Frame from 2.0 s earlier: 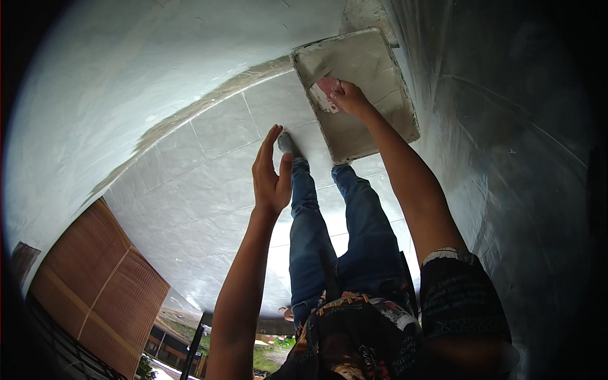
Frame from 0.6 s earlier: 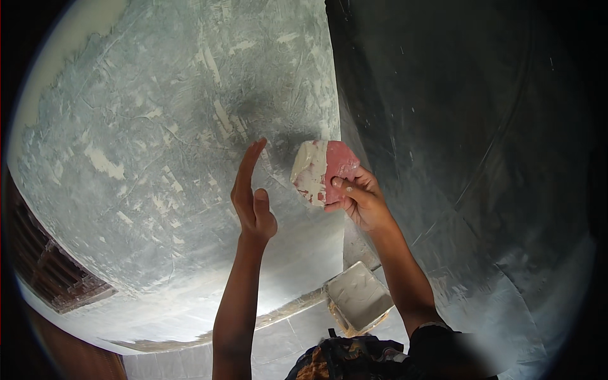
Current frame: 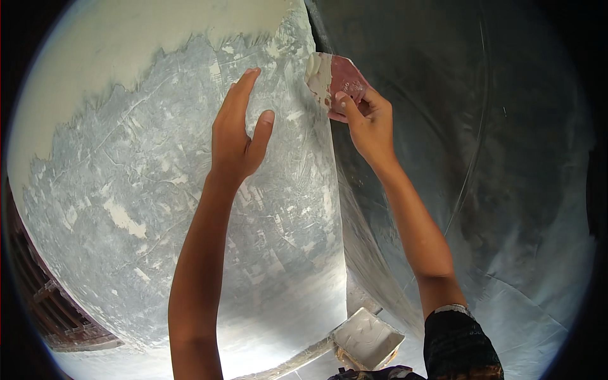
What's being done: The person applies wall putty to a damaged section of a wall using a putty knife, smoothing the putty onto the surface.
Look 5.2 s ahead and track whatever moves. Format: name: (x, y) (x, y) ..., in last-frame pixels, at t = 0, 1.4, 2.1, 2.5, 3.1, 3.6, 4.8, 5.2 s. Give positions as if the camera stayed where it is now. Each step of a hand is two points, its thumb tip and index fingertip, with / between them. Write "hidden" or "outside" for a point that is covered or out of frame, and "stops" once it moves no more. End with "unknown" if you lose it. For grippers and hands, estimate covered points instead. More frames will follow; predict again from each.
pink plastic putty scraper: (335, 84) (280, 51) (285, 5) (279, 9) (282, 2) (283, 4) outside (280, 26)
left hand: (267, 110)/(254, 73) (248, 91)/(237, 56) (252, 88)/(241, 53) (248, 89)/(238, 55) (249, 86)/(239, 53) (249, 86)/(234, 53) (246, 87)/(234, 55) (242, 87)/(233, 56)
right hand: (336, 95)/(333, 84) (289, 66)/(281, 47) (289, 29)/(288, 18) (286, 26)/(286, 20) (289, 23)/(287, 12) (290, 20)/(291, 15) (274, 4)/(273, 1) (280, 41)/(279, 32)

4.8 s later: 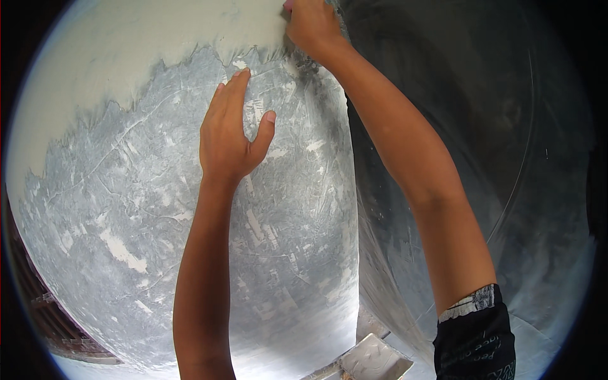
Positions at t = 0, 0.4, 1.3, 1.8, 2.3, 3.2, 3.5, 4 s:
pink plastic putty scraper: (289, 4) (301, 40) (317, 21) (313, 28) (300, 62) (299, 45) (307, 16) (310, 38)
left hand: (261, 111)/(248, 72) (257, 111)/(246, 74) (263, 113)/(245, 76) (263, 114)/(246, 77) (256, 112)/(243, 73) (265, 113)/(247, 75) (262, 112)/(236, 69) (259, 112)/(233, 70)
right hand: (291, 16)/(290, 12) (301, 58)/(299, 47) (324, 37)/(321, 26) (323, 49)/(316, 30) (314, 84)/(304, 61) (311, 54)/(307, 47) (316, 37)/(302, 18) (314, 62)/(307, 45)

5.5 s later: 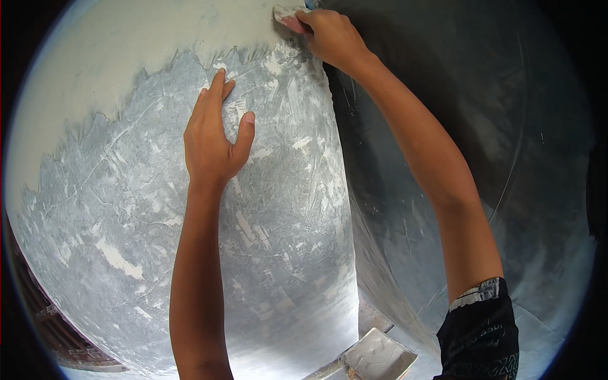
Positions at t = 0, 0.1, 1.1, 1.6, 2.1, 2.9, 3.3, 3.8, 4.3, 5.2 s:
pink plastic putty scraper: (292, 19) (290, 35) (291, 36) (286, 29) (286, 32) (272, 40) (277, 15) (294, 82) (303, 23) hidden
right hand: (311, 36)/(297, 16) (311, 53)/(297, 32) (301, 57)/(298, 50) (300, 50)/(296, 45) (297, 55)/(297, 51) (289, 63)/(290, 58) (283, 24)/(292, 25) (309, 98)/(304, 87) (310, 31)/(312, 40) (283, 4)/outside

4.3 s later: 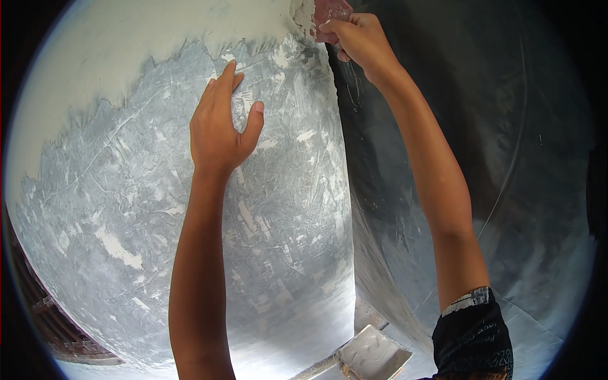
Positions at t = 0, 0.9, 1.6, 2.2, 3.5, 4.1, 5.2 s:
pink plastic putty scraper: (319, 17) hidden hidden hidden (307, 22) (294, 56) (322, 21)
right hand: (325, 25)/(327, 34) outside outside outside (314, 49)/(313, 33) (306, 75)/(299, 46) (315, 49)/(312, 42)

